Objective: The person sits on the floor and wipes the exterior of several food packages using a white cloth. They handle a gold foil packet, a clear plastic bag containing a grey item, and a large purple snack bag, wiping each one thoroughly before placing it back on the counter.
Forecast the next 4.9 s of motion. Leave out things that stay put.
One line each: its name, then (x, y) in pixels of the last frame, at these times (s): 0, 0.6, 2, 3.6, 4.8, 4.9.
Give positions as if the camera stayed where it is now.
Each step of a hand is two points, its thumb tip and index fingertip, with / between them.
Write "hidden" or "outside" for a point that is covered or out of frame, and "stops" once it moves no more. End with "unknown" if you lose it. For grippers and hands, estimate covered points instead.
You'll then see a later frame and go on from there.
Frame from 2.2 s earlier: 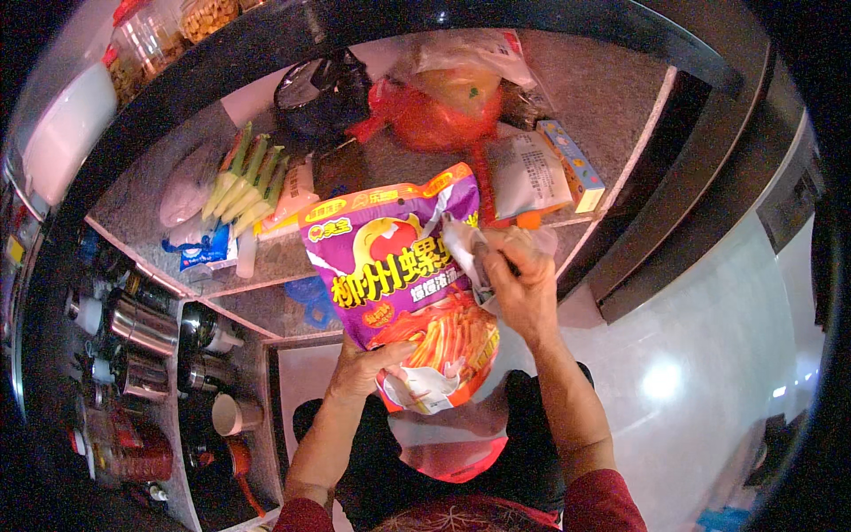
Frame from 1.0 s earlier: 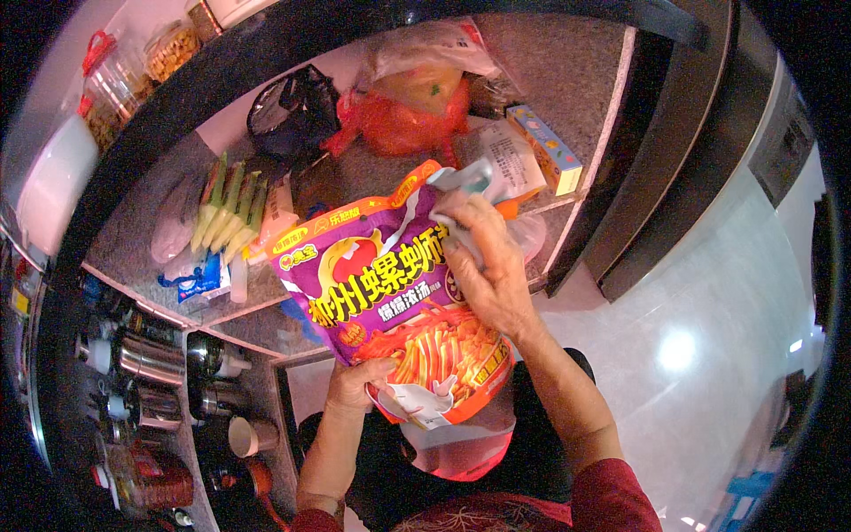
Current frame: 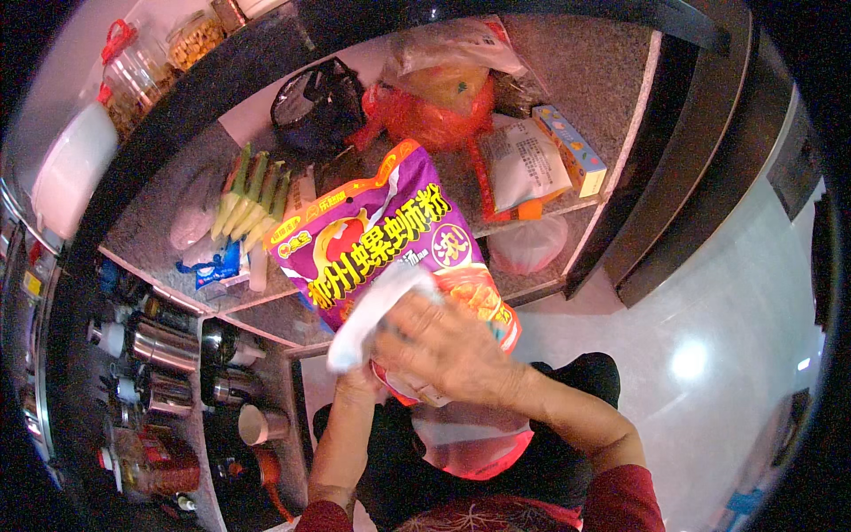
large purple snack bag: (388, 263) (360, 270) (372, 262) (417, 266) (390, 393) (387, 367)
white cloth: (375, 309) (457, 246) (442, 335) (481, 267) (353, 307) (404, 249)
left hand: (367, 336)/(378, 305) (361, 316)/(365, 311) (304, 293)/(355, 264) (357, 286)/(380, 272) (449, 302)/(463, 328) (420, 294)/(438, 316)
right hand: (410, 366)/(392, 339) (445, 319)/(437, 277) (469, 366)/(445, 342) (465, 313)/(468, 299) (386, 360)/(371, 341) (415, 309)/(401, 282)

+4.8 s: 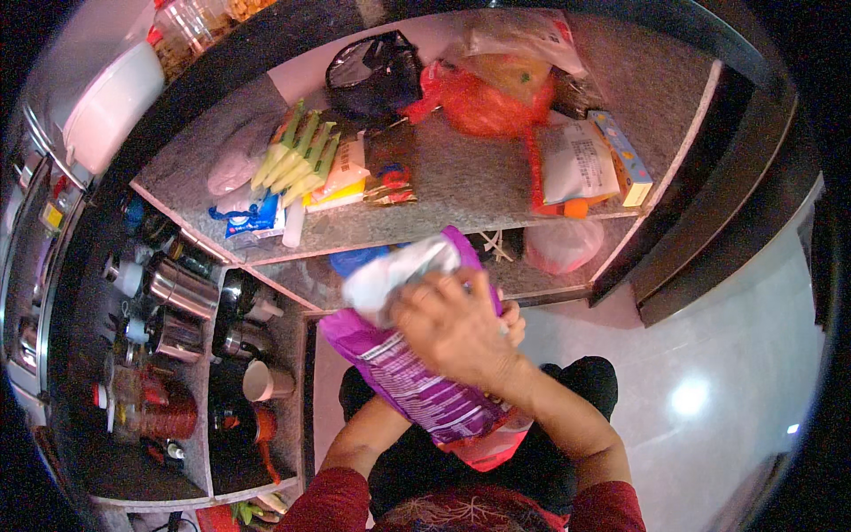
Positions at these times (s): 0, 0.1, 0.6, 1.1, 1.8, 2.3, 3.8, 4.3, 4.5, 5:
large purple snack bag: (412, 366) (414, 340) (372, 319) (391, 305) (438, 249) (413, 228) (499, 239) (438, 243) (423, 232) (435, 230)
white cloth: (396, 273) (455, 223) (465, 274) (496, 309) (550, 265) (544, 216) (387, 256) (517, 181) (528, 222) (544, 272)
left hand: (486, 284)/(495, 312) (458, 273)/(473, 297) (402, 244)/(418, 263) (418, 250)/(431, 266) (477, 332)/(477, 309) (434, 270)/(435, 246) (470, 331)/(470, 283) (451, 313)/(457, 281) (427, 303)/(430, 270) (422, 296)/(425, 261)
right hand: (420, 330)/(409, 309) (456, 284)/(448, 255) (453, 333)/(449, 302) (486, 298)/(491, 285) (543, 250)/(548, 242) (521, 247)/(538, 221) (436, 302)/(423, 270) (524, 243)/(530, 201) (513, 257)/(522, 240) (519, 284)/(522, 248)

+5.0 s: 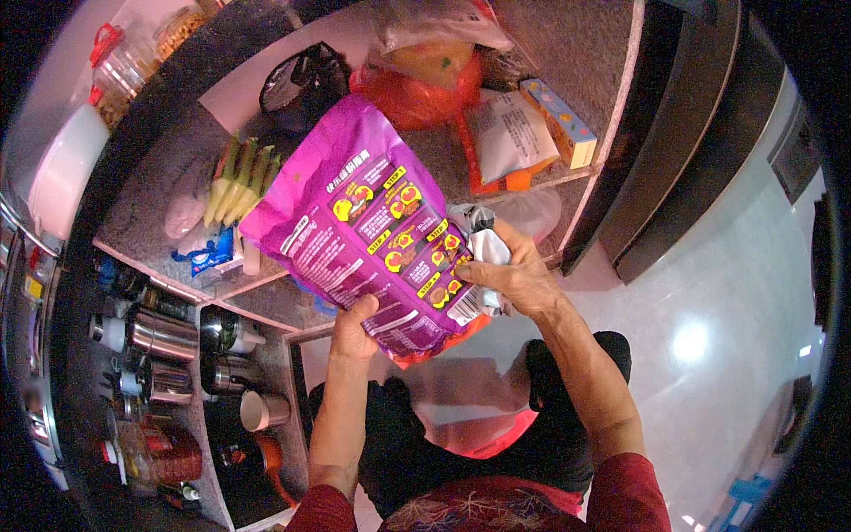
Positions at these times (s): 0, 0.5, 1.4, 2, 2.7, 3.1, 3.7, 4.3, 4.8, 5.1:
large purple snack bag: (370, 233) (370, 234) (371, 246) (406, 215) (422, 216) (387, 265) (363, 247) (321, 294) (324, 319) (321, 332)
white cloth: (487, 253) (483, 257) (473, 262) (357, 250) (375, 244) (440, 171) (451, 255) (397, 330) (361, 365) (412, 256)
left hand: (372, 300)/(372, 264) (365, 274)/(361, 253) (348, 268)/(346, 254) (375, 282)/(370, 269) (393, 281)/(378, 264) (381, 283)/(371, 266) (335, 275)/(334, 258) (319, 280)/(337, 270) (363, 268)/(369, 280) (357, 270)/(361, 278)
right hand: (461, 270)/(460, 233) (457, 273)/(457, 244) (455, 267)/(456, 250) (379, 306)/(350, 283) (385, 292)/(362, 262) (439, 224)/(445, 181) (429, 257)/(432, 243) (395, 372)/(381, 349) (379, 398)/(351, 386) (406, 299)/(407, 278)

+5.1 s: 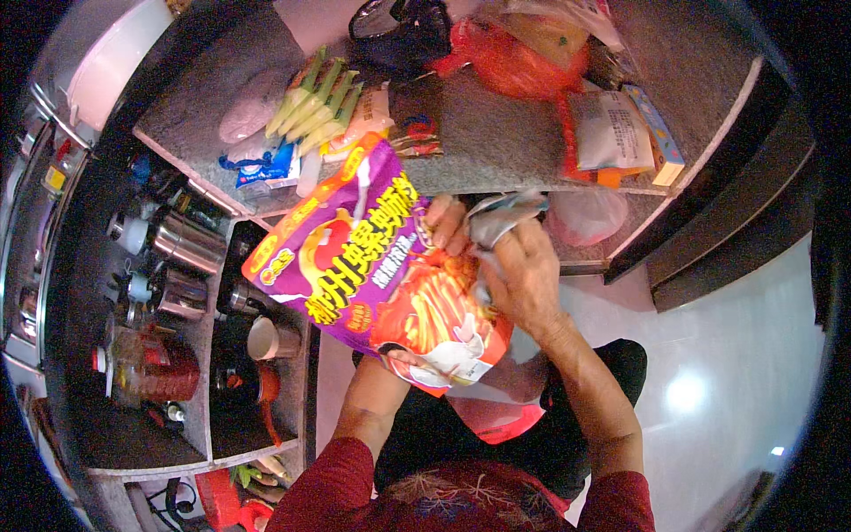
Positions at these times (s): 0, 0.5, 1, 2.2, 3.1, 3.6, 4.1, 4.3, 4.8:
large purple snack bag: (379, 273) (379, 274) (447, 242) (442, 177) (469, 176) (488, 204) (526, 213) (522, 225) (476, 229)
white cloth: (503, 219) (508, 276) (565, 233) (585, 197) (473, 259) (579, 164) (512, 191) (471, 206) (562, 178)
left hand: (435, 218)/(438, 227) (412, 209)/(411, 220) (424, 213)/(457, 222) (405, 211)/(441, 191) (430, 220)/(477, 216) (477, 251)/(476, 223) (493, 263)/(483, 248) (491, 277)/(481, 259) (456, 247)/(471, 244)
right hand: (483, 261)/(492, 240) (490, 273)/(489, 259) (558, 228)/(553, 217) (554, 232)/(563, 203) (484, 304)/(469, 265) (553, 207)/(568, 168) (498, 250)/(493, 217) (467, 271)/(454, 242) (533, 205)/(542, 179)

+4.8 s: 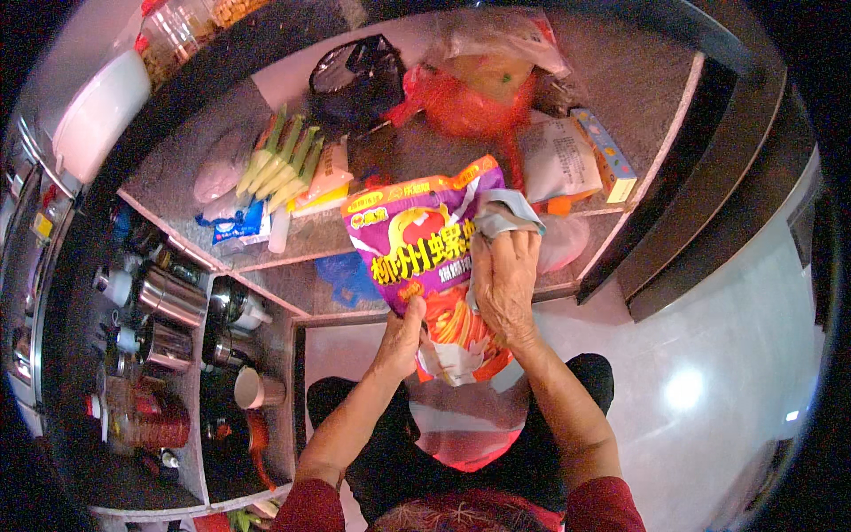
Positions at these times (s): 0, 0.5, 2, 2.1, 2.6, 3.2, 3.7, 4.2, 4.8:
large purple snack bag: (432, 273) (425, 242) (404, 212) (400, 187) (355, 145) stops
white cloth: (505, 215) (419, 305) (506, 305) (498, 286) (419, 193) (426, 151) (375, 152) (429, 142) (615, 132)
left hand: (414, 292)/(431, 286) (376, 277)/(416, 269) (339, 265)/(376, 242) (340, 260)/(373, 234) (331, 264)/(361, 244) (332, 273)/(355, 263) (351, 272)/(368, 272) (363, 270)/(377, 271) (393, 271)/(397, 275)
right hand: (480, 245)/(486, 219) (430, 353)/(420, 343) (494, 265)/(493, 247) (489, 247)/(489, 230) (415, 160)/(414, 164) (397, 162)/(416, 150) (371, 183)/(370, 168) (413, 163)/(420, 146) (595, 146)/(612, 124)

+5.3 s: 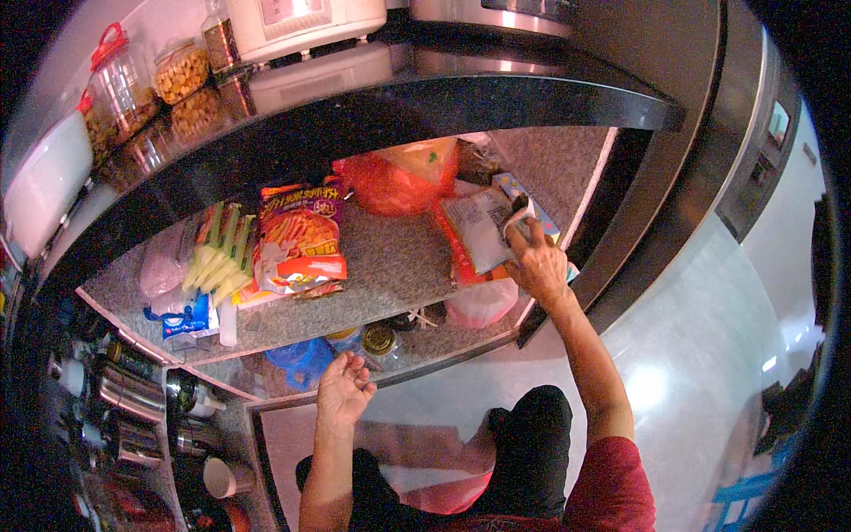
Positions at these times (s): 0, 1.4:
right hand: (510, 263)/(510, 229) (415, 162)/(418, 147)

